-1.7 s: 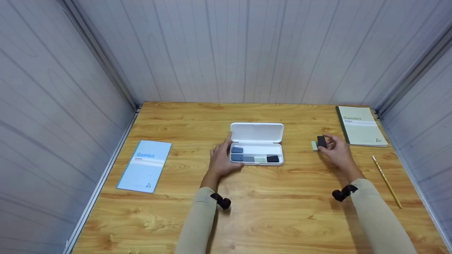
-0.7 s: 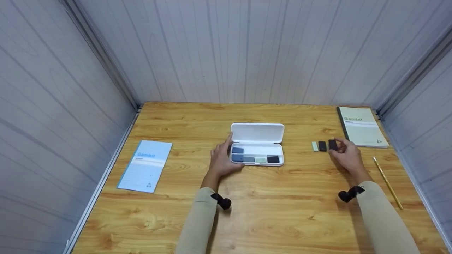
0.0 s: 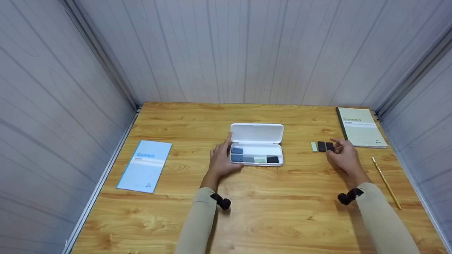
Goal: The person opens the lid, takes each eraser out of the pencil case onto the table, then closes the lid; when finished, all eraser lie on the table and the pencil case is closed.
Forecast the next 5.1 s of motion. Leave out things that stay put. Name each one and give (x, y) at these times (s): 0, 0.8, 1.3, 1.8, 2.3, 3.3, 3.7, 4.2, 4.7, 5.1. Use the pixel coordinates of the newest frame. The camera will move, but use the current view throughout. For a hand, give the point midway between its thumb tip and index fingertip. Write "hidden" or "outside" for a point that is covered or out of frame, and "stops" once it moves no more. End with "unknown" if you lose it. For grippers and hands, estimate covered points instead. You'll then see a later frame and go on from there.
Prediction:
blue eraser: (237, 150) (237, 150) (237, 150) (237, 150) (237, 150) (240, 150) (244, 145) (243, 144) (246, 146) (256, 148)
right hand: (327, 144) (294, 143) (268, 143) (246, 144) (237, 148) (235, 149) (241, 145) (240, 145) (244, 146) (254, 148)

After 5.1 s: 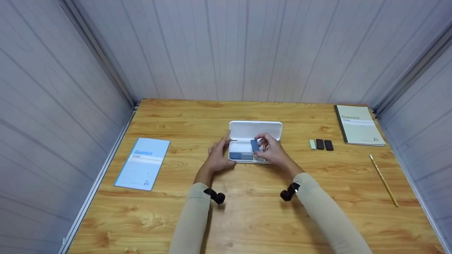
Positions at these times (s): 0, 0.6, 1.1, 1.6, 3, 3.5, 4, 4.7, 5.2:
blue eraser: (255, 145) (276, 143) (295, 140) (307, 139) (303, 144) stops
right hand: (253, 145) (274, 142) (293, 138) (304, 139) (301, 142) (291, 144) (279, 149) (271, 156) (270, 158)

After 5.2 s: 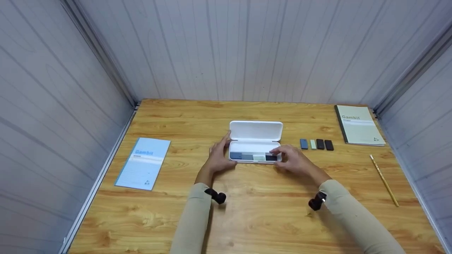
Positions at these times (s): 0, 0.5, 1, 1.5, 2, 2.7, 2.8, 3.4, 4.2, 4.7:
black eraser: (271, 157) (272, 158) (275, 157) (276, 155) (278, 152) (294, 152) (296, 152) (316, 151) (332, 152) (332, 155)
right hand: (271, 157) (266, 159) (268, 159) (272, 155) (272, 152) (289, 151) (291, 151) (311, 149) (328, 150) (328, 152)

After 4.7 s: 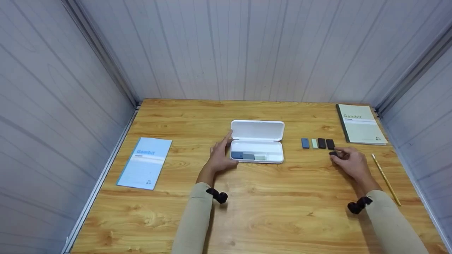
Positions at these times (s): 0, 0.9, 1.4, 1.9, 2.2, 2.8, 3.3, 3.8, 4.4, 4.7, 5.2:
right hand: (330, 151) (320, 150) (303, 150) (282, 149) (269, 148) (258, 154) (258, 157) (255, 159) (254, 161) (255, 159) (259, 154)

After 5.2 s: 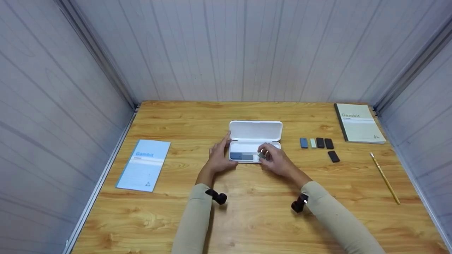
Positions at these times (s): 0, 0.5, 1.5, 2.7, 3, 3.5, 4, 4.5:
pale green eraser: (262, 154) (264, 151) (275, 152) (312, 149) (320, 148) (323, 152) (320, 153) (320, 153)
right hand: (257, 154) (259, 150) (271, 151) (307, 148) (316, 147) (319, 151) stops

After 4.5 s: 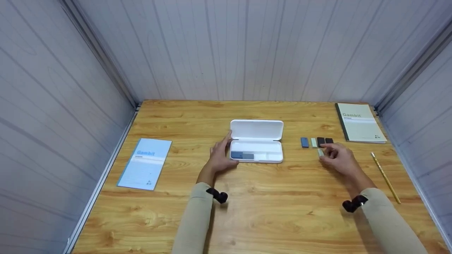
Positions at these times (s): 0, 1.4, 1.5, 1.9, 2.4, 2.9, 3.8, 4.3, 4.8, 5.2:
right hand: (318, 151) (273, 149) (269, 149) (259, 149) (251, 152) (250, 154) (248, 155) (241, 158) (244, 154) (249, 152)

